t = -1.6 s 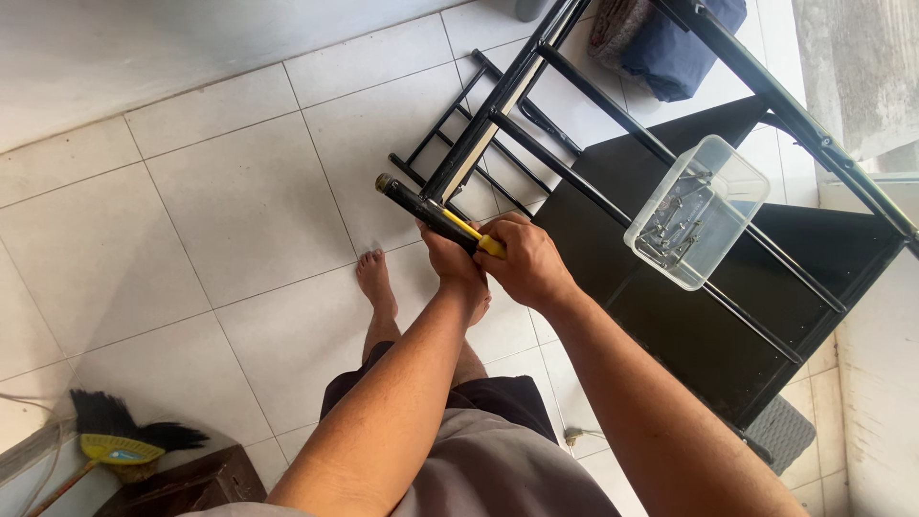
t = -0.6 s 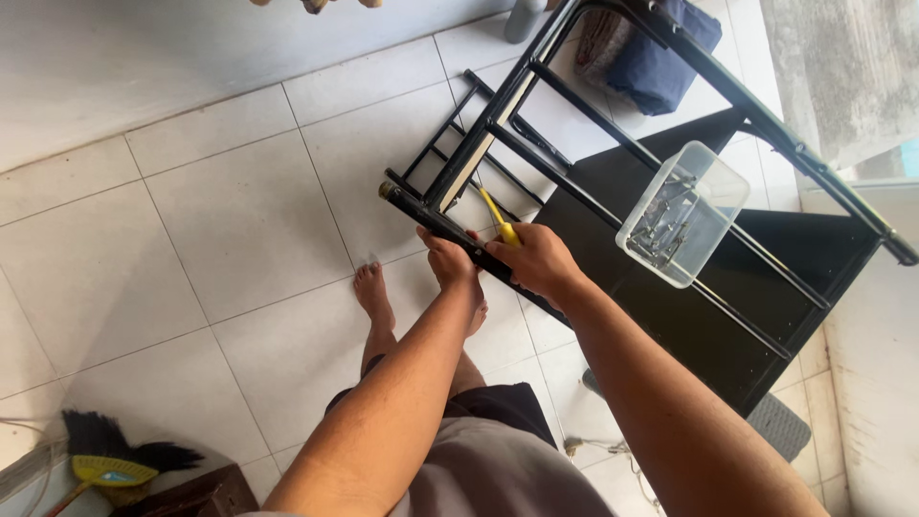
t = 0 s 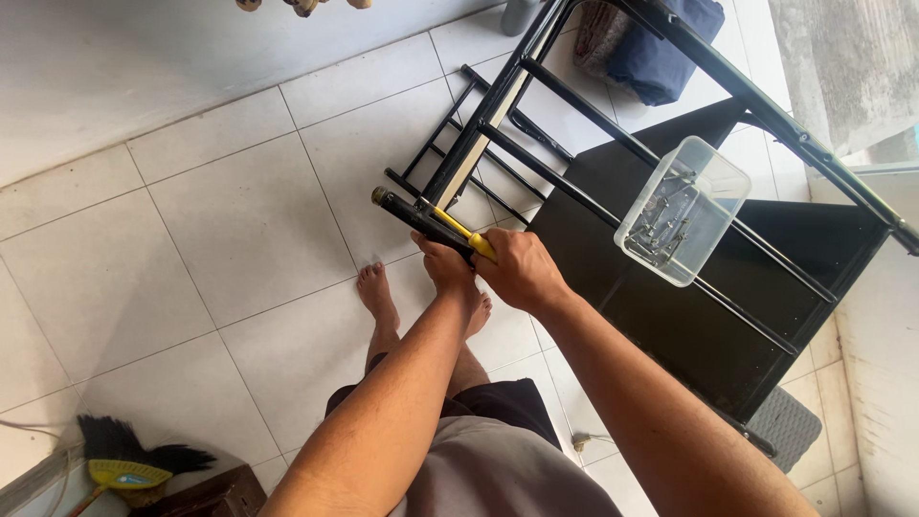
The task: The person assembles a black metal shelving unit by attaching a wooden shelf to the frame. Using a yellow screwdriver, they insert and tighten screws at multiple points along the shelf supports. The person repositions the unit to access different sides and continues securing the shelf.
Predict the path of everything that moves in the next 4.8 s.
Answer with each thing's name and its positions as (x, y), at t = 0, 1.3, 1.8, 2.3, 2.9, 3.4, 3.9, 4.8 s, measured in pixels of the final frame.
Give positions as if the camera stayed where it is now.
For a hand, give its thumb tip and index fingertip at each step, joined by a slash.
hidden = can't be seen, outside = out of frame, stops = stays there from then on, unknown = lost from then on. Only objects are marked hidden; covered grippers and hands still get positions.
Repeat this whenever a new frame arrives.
yellow screwdriver: (471, 237) (521, 239) (509, 245) (518, 234) (493, 255) (476, 257) (478, 238) (495, 234)
left hand: (412, 238)/(453, 236) (409, 233)/(460, 238) (413, 225)/(463, 239) (465, 223)/(476, 241) (465, 228)/(474, 246) (469, 227)/(473, 254) (470, 225)/(476, 254) (404, 258)/(449, 263)
right hand: (474, 258)/(491, 262) (507, 255)/(515, 252) (498, 260)/(510, 256) (504, 248)/(516, 247) (485, 267)/(499, 256) (479, 268)/(489, 260) (472, 254)/(487, 247) (477, 259)/(491, 255)

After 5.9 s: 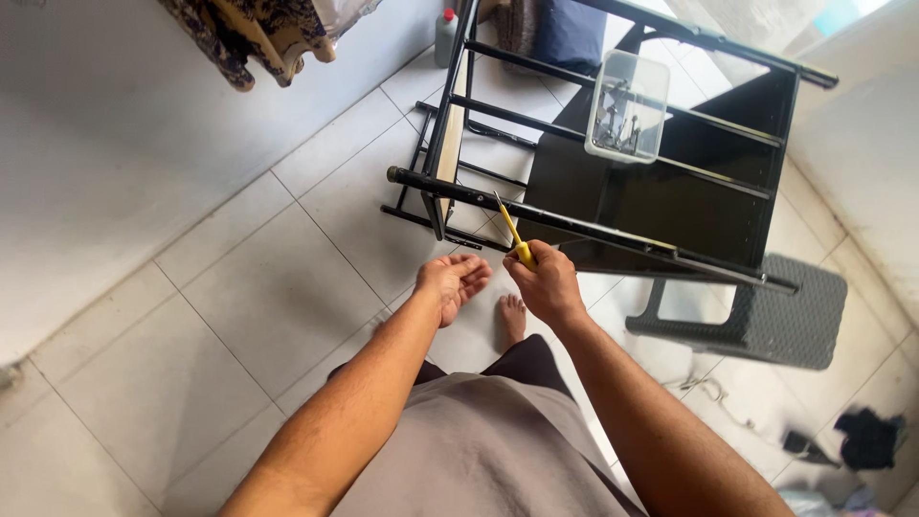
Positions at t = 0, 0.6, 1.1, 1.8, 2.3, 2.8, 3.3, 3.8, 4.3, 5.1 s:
yellow screwdriver: (515, 238) (493, 239) (494, 215) (490, 169) (489, 171) (482, 175) (472, 179) (476, 173) stops
left hand: (473, 258)/(472, 258) (487, 247)/(493, 249) (481, 241)/(486, 245) (469, 211)/(476, 206) (471, 212)/(475, 208) (470, 216)/(472, 211) (468, 217)/(473, 214) (462, 222)/(465, 216) (468, 216)/(472, 215) (475, 213)/(479, 212)
right hand: (506, 259)/(515, 263) (497, 257)/(504, 246) (492, 234)/(502, 238) (479, 195)/(499, 193) (479, 198)/(497, 194) (480, 200)/(496, 192) (478, 203)/(479, 198) (477, 200)/(475, 193) stops

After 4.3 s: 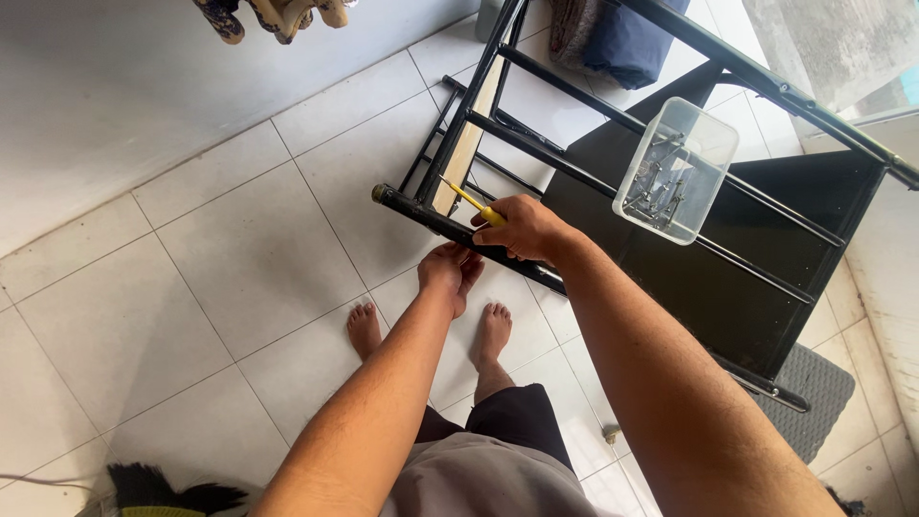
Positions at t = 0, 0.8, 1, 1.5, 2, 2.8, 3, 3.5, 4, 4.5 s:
yellow screwdriver: (480, 207) (483, 207) (481, 208) (483, 207) (483, 208) (482, 208) (482, 207) (484, 207) (484, 211) (516, 253)
left hand: (463, 244)/(468, 243) (471, 243)/(477, 241) (470, 243)/(475, 240) (471, 247)/(471, 242) (466, 245)/(467, 242) (466, 241)/(475, 240) (467, 240)/(477, 240) (463, 227)/(475, 232) stops
right hand: (474, 240)/(476, 227) (475, 238)/(478, 224) (476, 239)/(479, 225) (475, 239)/(480, 225) (476, 239)/(480, 227) (475, 239)/(479, 226) (476, 239)/(477, 224) (474, 238)/(483, 223) (478, 237)/(488, 225) (533, 274)/(535, 251)

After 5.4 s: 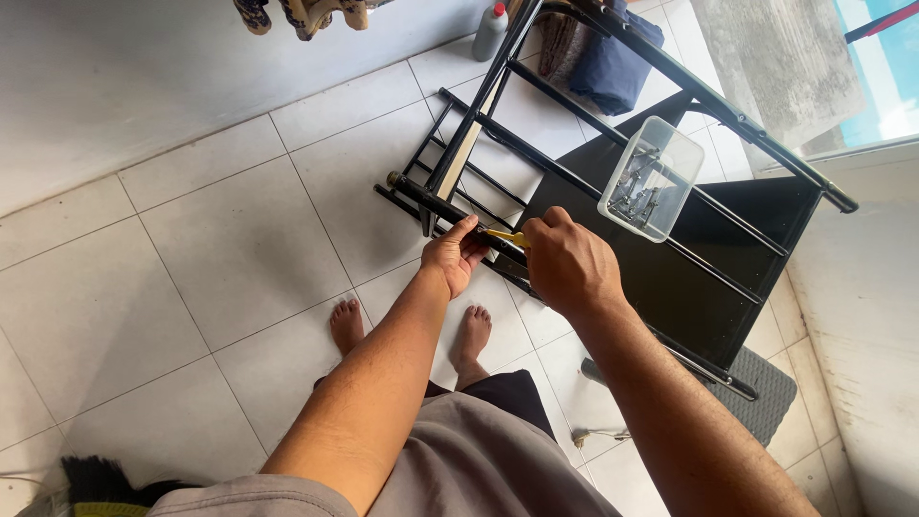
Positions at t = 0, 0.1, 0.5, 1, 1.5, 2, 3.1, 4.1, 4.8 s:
yellow screwdriver: (513, 238) (512, 237) (495, 232) (487, 232) (489, 230) (497, 225) (480, 216) (487, 232) (492, 233)
small metal screw: (481, 231) (481, 230) hidden hidden hidden (473, 226) (460, 218) hidden hidden
left hand: (473, 217)/(471, 223) (473, 218)/(471, 223) (474, 218)/(473, 222) (476, 218)/(477, 222) (477, 214)/(478, 219) (445, 233)/(468, 227) (458, 227)/(460, 216) (466, 217)/(482, 226) (464, 219)/(483, 229)
right hand: (526, 243)/(536, 241) (529, 246)/(534, 241) (506, 245)/(509, 244) (481, 230)/(518, 223) (492, 233)/(537, 237) (509, 233)/(515, 216) (485, 214)/(500, 193) (490, 219)/(537, 250) (497, 230)/(538, 228)

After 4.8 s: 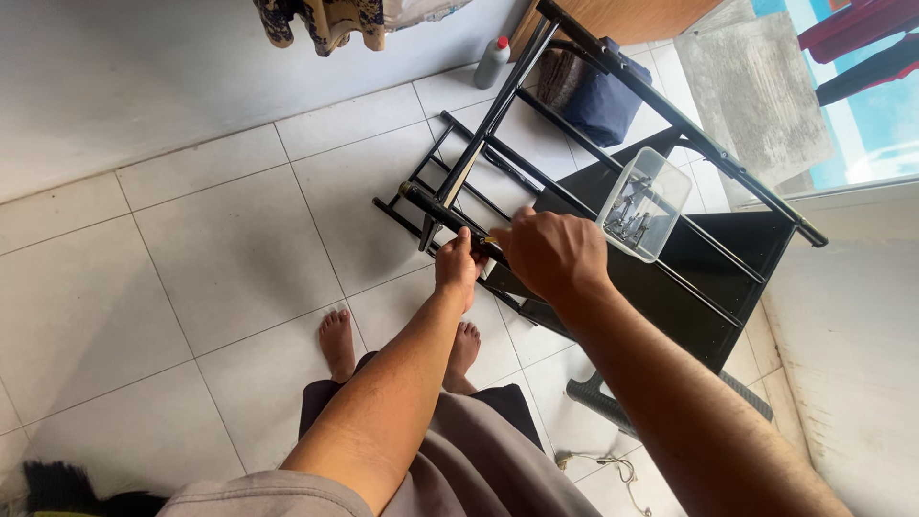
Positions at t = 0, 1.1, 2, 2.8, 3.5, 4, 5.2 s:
right hand: (497, 237)/(536, 238) (493, 232)/(530, 222) (489, 237)/(525, 230) (505, 232)/(522, 221) (499, 236)/(524, 217) (493, 229)/(536, 239) (501, 230)/(540, 249)

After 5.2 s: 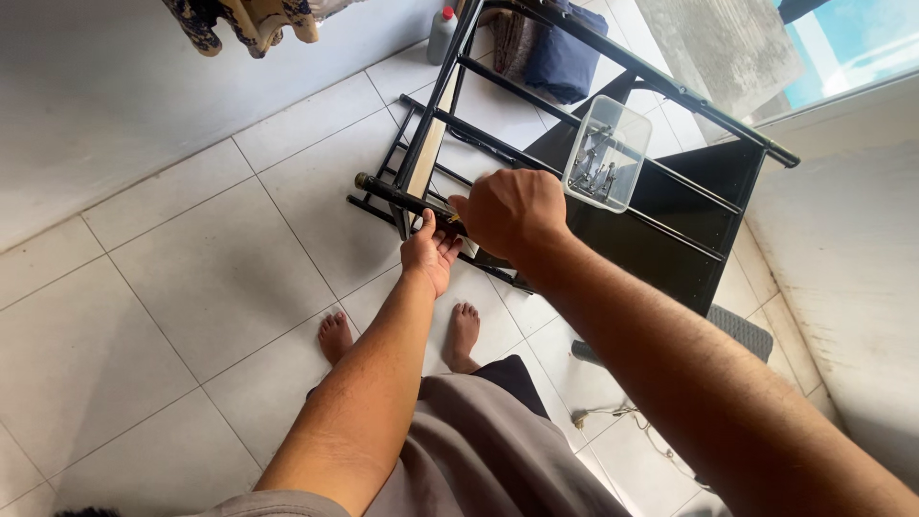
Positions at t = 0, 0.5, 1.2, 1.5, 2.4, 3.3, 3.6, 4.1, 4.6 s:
yellow screwdriver: (455, 217) (454, 219) (455, 211) (454, 215) (452, 216) (455, 214) (454, 217) (493, 205) (691, 372)
left hand: (426, 210)/(441, 220) (426, 211)/(444, 219) (426, 211)/(442, 218) (426, 210)/(442, 219) (427, 211)/(443, 220) (427, 212)/(443, 221) (426, 211)/(444, 219) (445, 214)/(453, 237) (591, 291)/(573, 305)
right hand: (460, 206)/(503, 220) (454, 224)/(470, 198) (451, 211)/(482, 193) (453, 208)/(494, 203) (456, 216)/(460, 195) (444, 212)/(482, 200) (448, 215)/(491, 220) (498, 201)/(524, 206) (715, 400)/(696, 407)

